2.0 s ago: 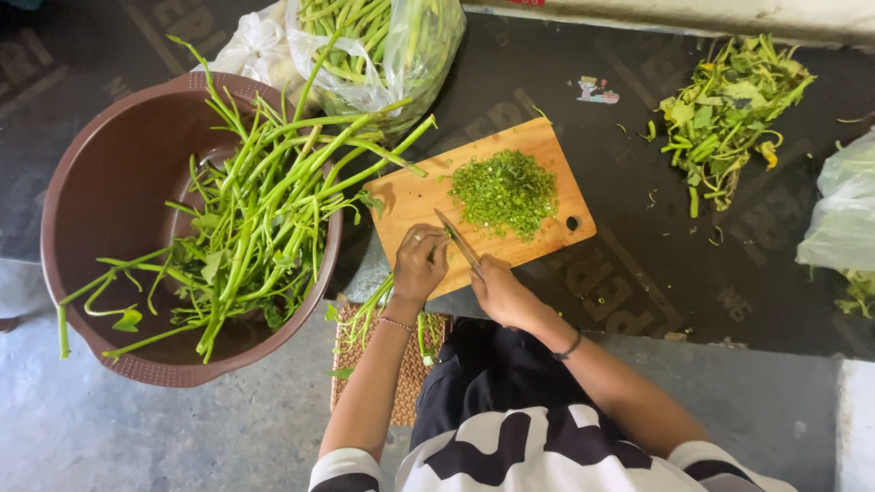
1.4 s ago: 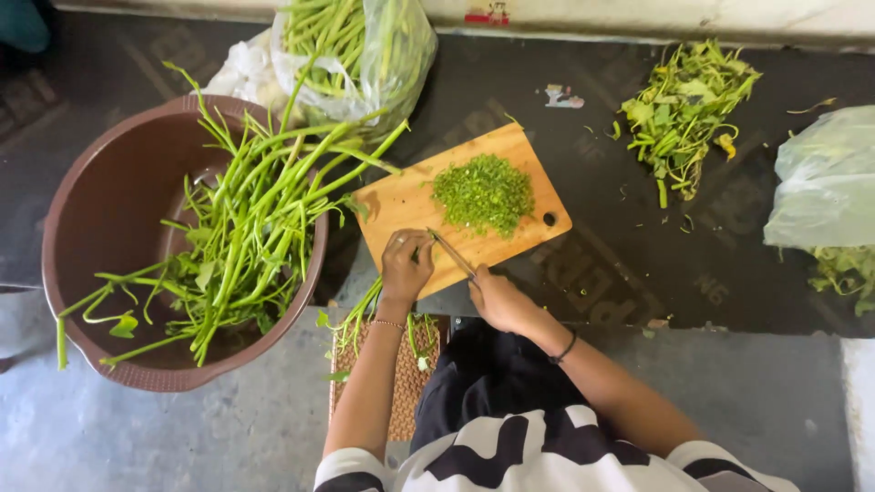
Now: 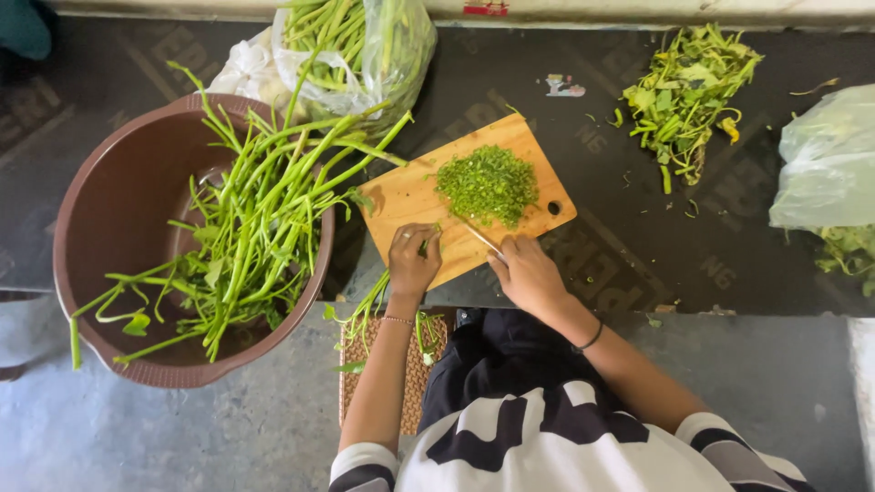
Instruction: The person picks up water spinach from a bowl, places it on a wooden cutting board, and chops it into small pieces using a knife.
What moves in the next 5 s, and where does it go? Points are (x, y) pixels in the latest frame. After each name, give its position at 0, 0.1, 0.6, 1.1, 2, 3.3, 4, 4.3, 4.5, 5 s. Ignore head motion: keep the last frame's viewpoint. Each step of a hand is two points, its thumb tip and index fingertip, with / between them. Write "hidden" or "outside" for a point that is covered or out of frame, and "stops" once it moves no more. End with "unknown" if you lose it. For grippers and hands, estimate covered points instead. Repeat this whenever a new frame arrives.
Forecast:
small kitchen knife: (483, 239) (490, 231) (492, 223) (479, 237) (458, 240) (470, 236) (461, 241) stops
pile of finely chopped greens: (487, 184) (488, 185) (488, 188) (500, 199) stops
right hand: (490, 259)/(507, 255) (498, 253)/(512, 244) (513, 244)/(529, 242) (496, 266)/(506, 259) (476, 264)/(490, 251) (482, 261)/(496, 256) (477, 267)/(490, 266) (478, 270)/(492, 267) (479, 272)/(492, 271) (475, 272)/(490, 257)

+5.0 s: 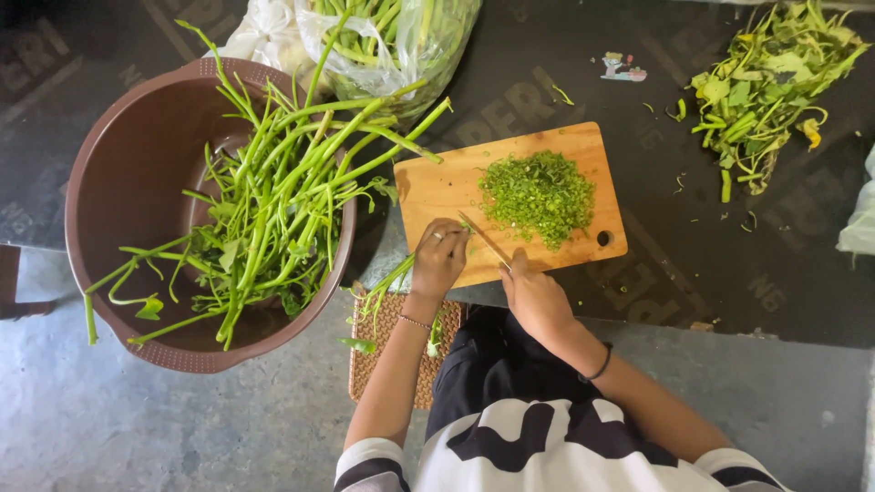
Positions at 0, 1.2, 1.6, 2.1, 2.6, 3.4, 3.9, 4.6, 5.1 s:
small kitchen knife: (488, 242) (495, 249) (499, 240) (490, 247) (486, 243) (470, 226) (497, 242) (492, 241) (471, 219)
right hand: (503, 272)/(521, 255) (511, 274)/(524, 267) (516, 273)/(529, 267) (508, 276)/(520, 260) (502, 273)/(513, 264) (489, 254)/(499, 256) (513, 267)/(526, 269) (514, 275)/(524, 264) (493, 251)/(506, 245)

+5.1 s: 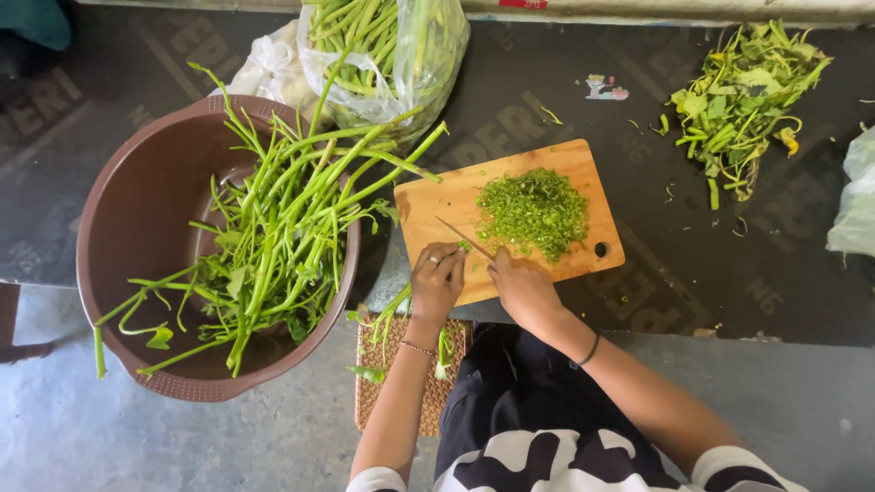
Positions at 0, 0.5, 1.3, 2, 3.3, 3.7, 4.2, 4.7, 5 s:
small kitchen knife: (469, 241) (484, 260) (473, 248) (458, 231) (482, 258) (481, 260) (473, 254) (459, 239) (465, 245)
right hand: (491, 271)/(504, 265) (505, 295)/(516, 277) (492, 285)/(507, 264) (474, 268)/(487, 263) (502, 293)/(516, 274) (500, 296)/(515, 278) (493, 288)/(508, 274) (476, 272)/(489, 268) (484, 278)/(498, 273)

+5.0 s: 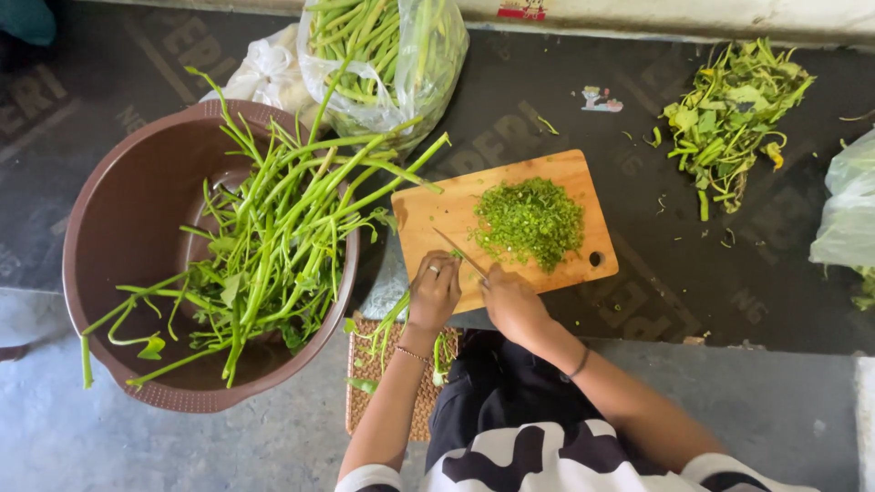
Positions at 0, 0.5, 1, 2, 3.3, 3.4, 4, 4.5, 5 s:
small kitchen knife: (462, 254) (500, 270) (465, 239) (478, 274) (454, 256) (446, 247) (487, 285) (492, 270) (479, 280)
right hand: (481, 287)/(494, 282) (518, 303)/(532, 296) (481, 265)/(495, 266) (499, 309)/(508, 295) (471, 285)/(485, 278) (465, 279)/(478, 273) (509, 320)/(522, 299) (504, 304)/(517, 293) (498, 316)/(511, 295)

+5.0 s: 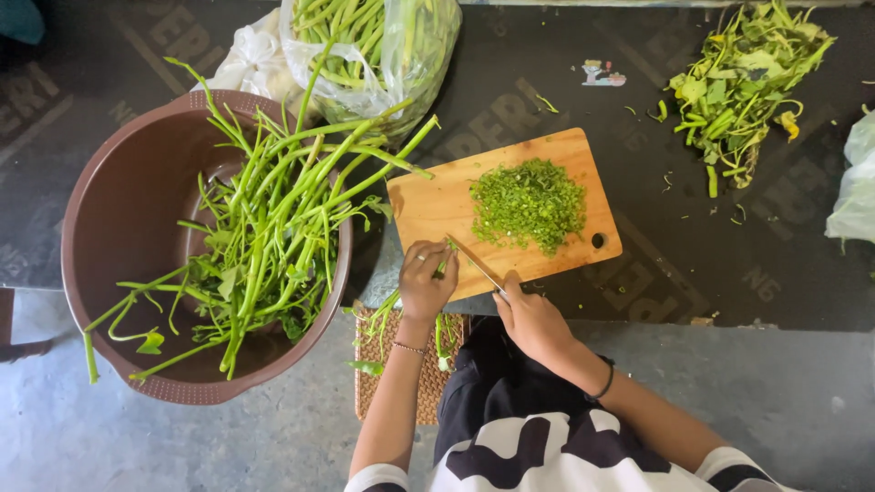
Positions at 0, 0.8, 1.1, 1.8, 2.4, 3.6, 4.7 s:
small kitchen knife: (477, 264) (474, 264) (463, 252) (475, 259) (462, 254) (476, 264) (466, 262)
left hand: (451, 253)/(448, 253) (452, 253)/(448, 253) (452, 254)/(448, 254) (451, 256)/(446, 256) (449, 258)/(445, 259) (450, 258)/(437, 239) (449, 260)/(446, 251)
right hand: (497, 300)/(511, 278) (495, 293)/(509, 271) (484, 284)/(497, 271) (496, 289)/(509, 280) (488, 282)/(502, 276) (499, 294)/(511, 276) (488, 291)/(502, 271)

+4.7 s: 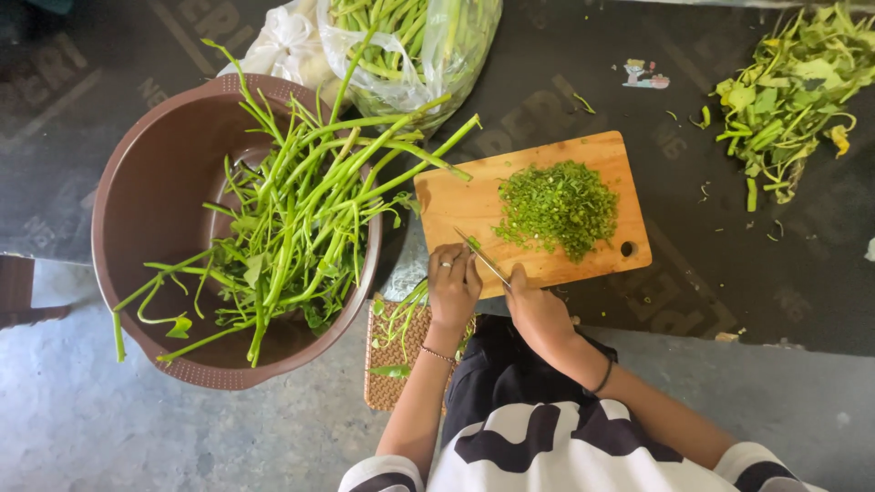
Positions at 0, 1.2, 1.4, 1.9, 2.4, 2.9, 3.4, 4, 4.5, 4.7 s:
small kitchen knife: (485, 260) (506, 258) (496, 263) (494, 264) (490, 259) (480, 256) (472, 245) (498, 264) (475, 247) (486, 256)
right hand: (507, 291)/(521, 271) (526, 294)/(541, 273) (515, 298)/(530, 281) (514, 297)/(529, 280) (511, 291)/(524, 283) (501, 284)/(515, 275) (493, 276)/(506, 270) (522, 295)/(535, 281) (503, 279)/(514, 262) (513, 286)/(523, 263)

